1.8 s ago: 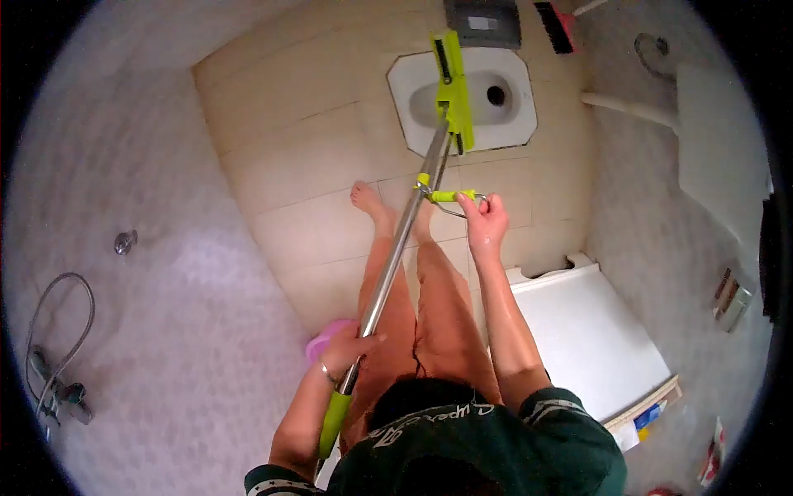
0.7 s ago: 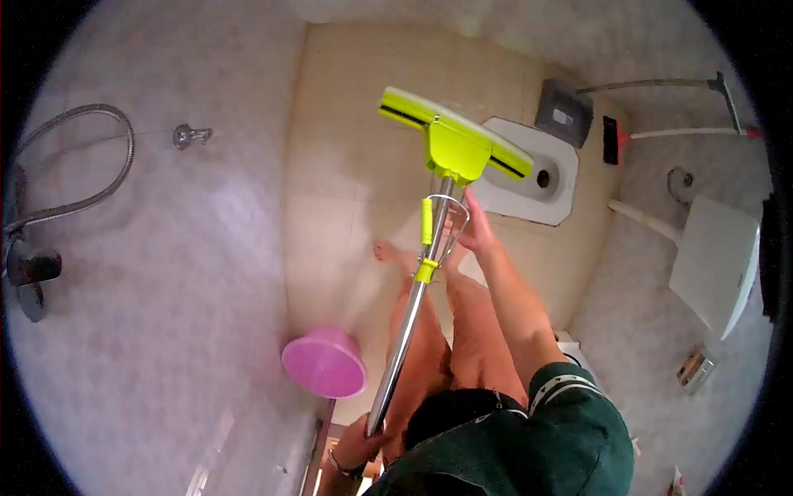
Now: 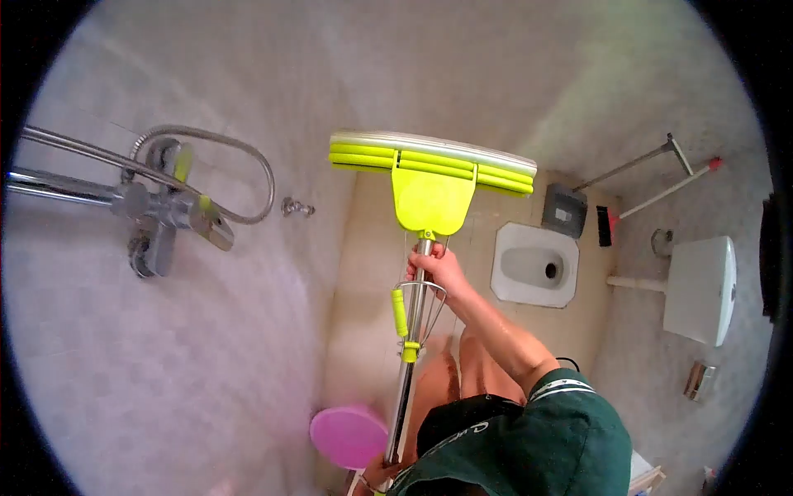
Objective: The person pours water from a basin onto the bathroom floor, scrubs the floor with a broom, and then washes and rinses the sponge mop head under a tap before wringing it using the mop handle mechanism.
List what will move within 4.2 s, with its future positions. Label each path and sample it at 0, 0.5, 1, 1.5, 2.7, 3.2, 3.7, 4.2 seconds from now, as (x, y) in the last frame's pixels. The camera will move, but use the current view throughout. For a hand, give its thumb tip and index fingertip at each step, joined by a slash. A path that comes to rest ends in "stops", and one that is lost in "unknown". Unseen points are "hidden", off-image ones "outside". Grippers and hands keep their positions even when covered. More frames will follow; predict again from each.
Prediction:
lime-green sponge mop with metal handle: (431, 208) (432, 207) (432, 205) (433, 171) (443, 158) (438, 146) (390, 145) (381, 149)
left hand: (402, 464)/(394, 460) (417, 372)/(417, 364) (440, 377)/(430, 378) (425, 304)/(419, 307) (444, 260)/(440, 258) (448, 251)/(437, 242) (448, 249)/(437, 254) (445, 253)/(429, 245)
right hand: (413, 257)/(415, 252) (412, 257)/(414, 254) (426, 256)/(423, 262) (413, 251)/(414, 248) (415, 247)/(419, 236) (425, 242)/(426, 224) (488, 250)/(487, 215) (577, 230)/(574, 209)

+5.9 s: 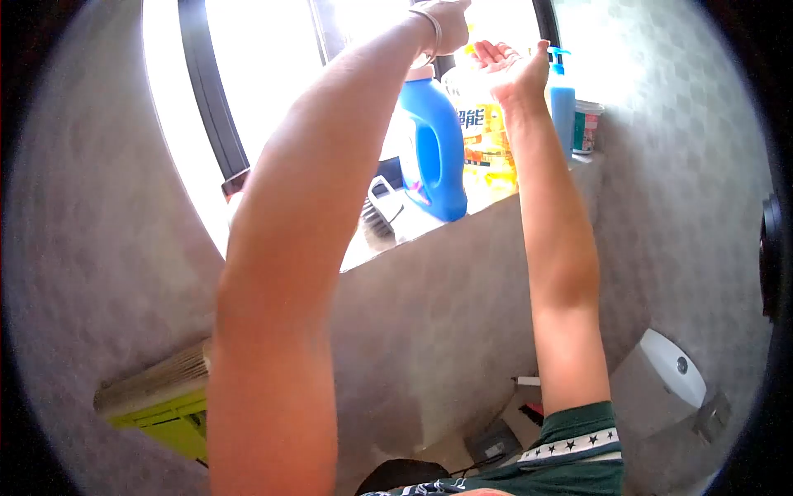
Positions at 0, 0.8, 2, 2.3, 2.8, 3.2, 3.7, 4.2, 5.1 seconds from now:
lime-green sponge mop with metal handle: (183, 434) (183, 434) (183, 434) (183, 434) (183, 434) (183, 434) (183, 434) (183, 434) (206, 402)
left hand: (447, 35)/(457, 29) (471, 36)/(480, 28) (486, 44)/(493, 46) (469, 21)/outside (471, 41)/(473, 28) (473, 41)/(474, 33) (467, 35)/(470, 23) unknown
right hand: (541, 44)/(497, 37) (514, 25)/(487, 21) (519, 30)/(478, 23) (524, 25)/(478, 24) (516, 31)/(474, 29) (516, 29)/(475, 25) (539, 32)/(494, 29) (384, 187)/(305, 178) (184, 375)/(151, 352)

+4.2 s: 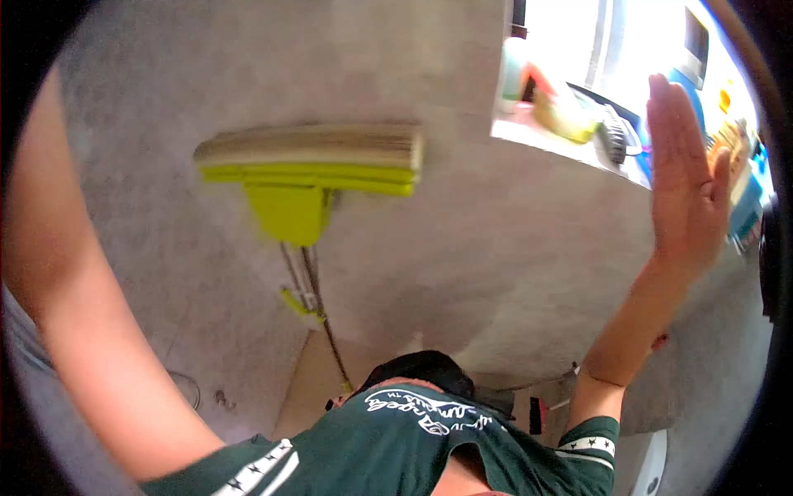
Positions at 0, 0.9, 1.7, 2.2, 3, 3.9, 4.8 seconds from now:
lime-green sponge mop with metal handle: (291, 213) (357, 198) (347, 203) (337, 268) (287, 404) (266, 432) (256, 443)
right hand: (725, 149)/(672, 93) (376, 155)/(356, 114) (420, 151)/(410, 106) (245, 219)/(205, 190) (194, 446)/(137, 421) outside (85, 388)/(132, 367)

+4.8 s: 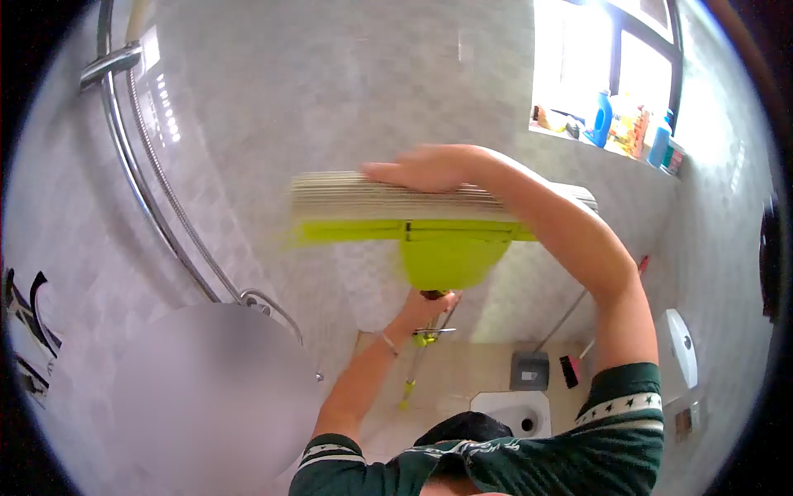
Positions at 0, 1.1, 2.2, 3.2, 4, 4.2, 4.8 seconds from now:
lime-green sponge mop with metal handle: (450, 260) (406, 259) (416, 240) (427, 271) (441, 293) (443, 284) (406, 247)
left hand: (453, 299)/(455, 291) (419, 294)/(417, 289) (440, 268)/(420, 257) (448, 293)/(440, 279) (468, 309)/(455, 289) (464, 300)/(452, 285) (428, 275)/(419, 264)
right hand: (365, 174)/(387, 187) (413, 214)/(386, 178) (462, 277)/(439, 221) (366, 216)/(361, 156) (322, 212)/(319, 157) (337, 209)/(323, 160) (363, 198)/(358, 159)

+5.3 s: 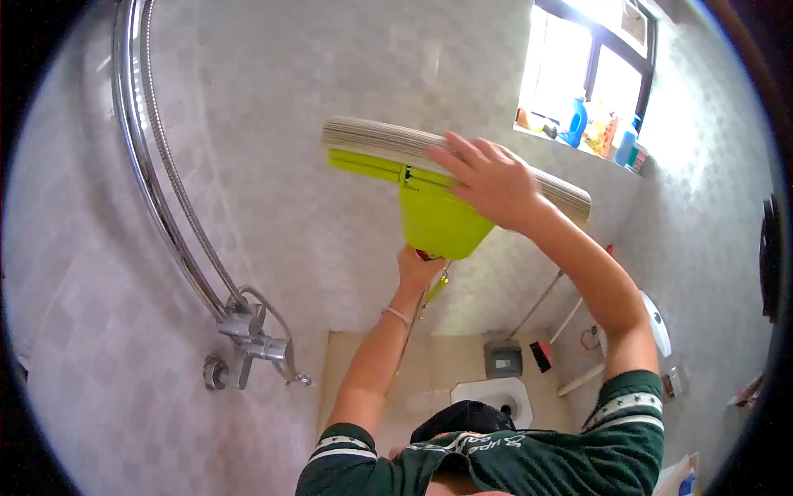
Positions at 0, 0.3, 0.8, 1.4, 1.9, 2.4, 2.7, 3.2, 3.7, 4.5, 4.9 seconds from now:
lime-green sponge mop with metal handle: (444, 223) (456, 228) (460, 214) (447, 220) (446, 225) (453, 211) (466, 226) (457, 216) (458, 223) (465, 212) (468, 213)
left hand: (447, 257)/(438, 246) (459, 261)/(452, 248) (456, 250)/(447, 238) (451, 245)/(440, 237) (456, 248)/(445, 241) (453, 246)/(443, 235) (466, 252)/(456, 241) (455, 254)/(446, 242) (460, 248)/(449, 238) (463, 247)/(454, 236) (465, 243)/(454, 232)
right hand: (458, 189)/(439, 152) (453, 194)/(442, 150) (510, 206)/(504, 160) (378, 172)/(368, 134) (380, 179)/(373, 130) (533, 218)/(531, 166) (429, 185)/(422, 133) (520, 227)/(514, 179) (414, 187)/(396, 138) (499, 211)/(489, 160) (431, 171)/(417, 136)

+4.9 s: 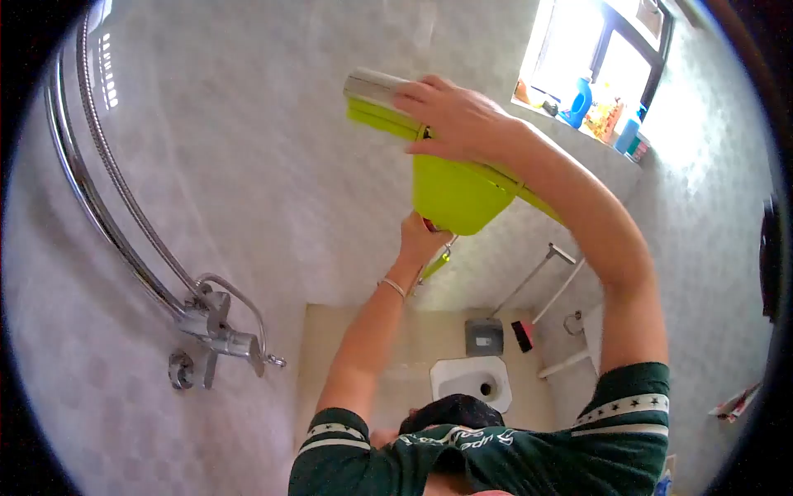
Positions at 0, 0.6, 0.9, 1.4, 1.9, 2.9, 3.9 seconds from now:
lime-green sponge mop with metal handle: (458, 197) (500, 203) (473, 235) (432, 291) (425, 314) (423, 308) (430, 300)
left hand: (452, 228)/(440, 215) (486, 242)/(472, 233) (471, 272)/(458, 270) (440, 320)/(425, 324) (442, 342)/(428, 347) (432, 341)/(414, 345) (445, 321)/(432, 321)
right hand: (416, 146)/(400, 102) (550, 183)/(541, 158) (505, 198)/(496, 188) (392, 250)/(389, 251) (350, 281)/(340, 275) (389, 245)/(377, 247) (449, 236)/(436, 243)

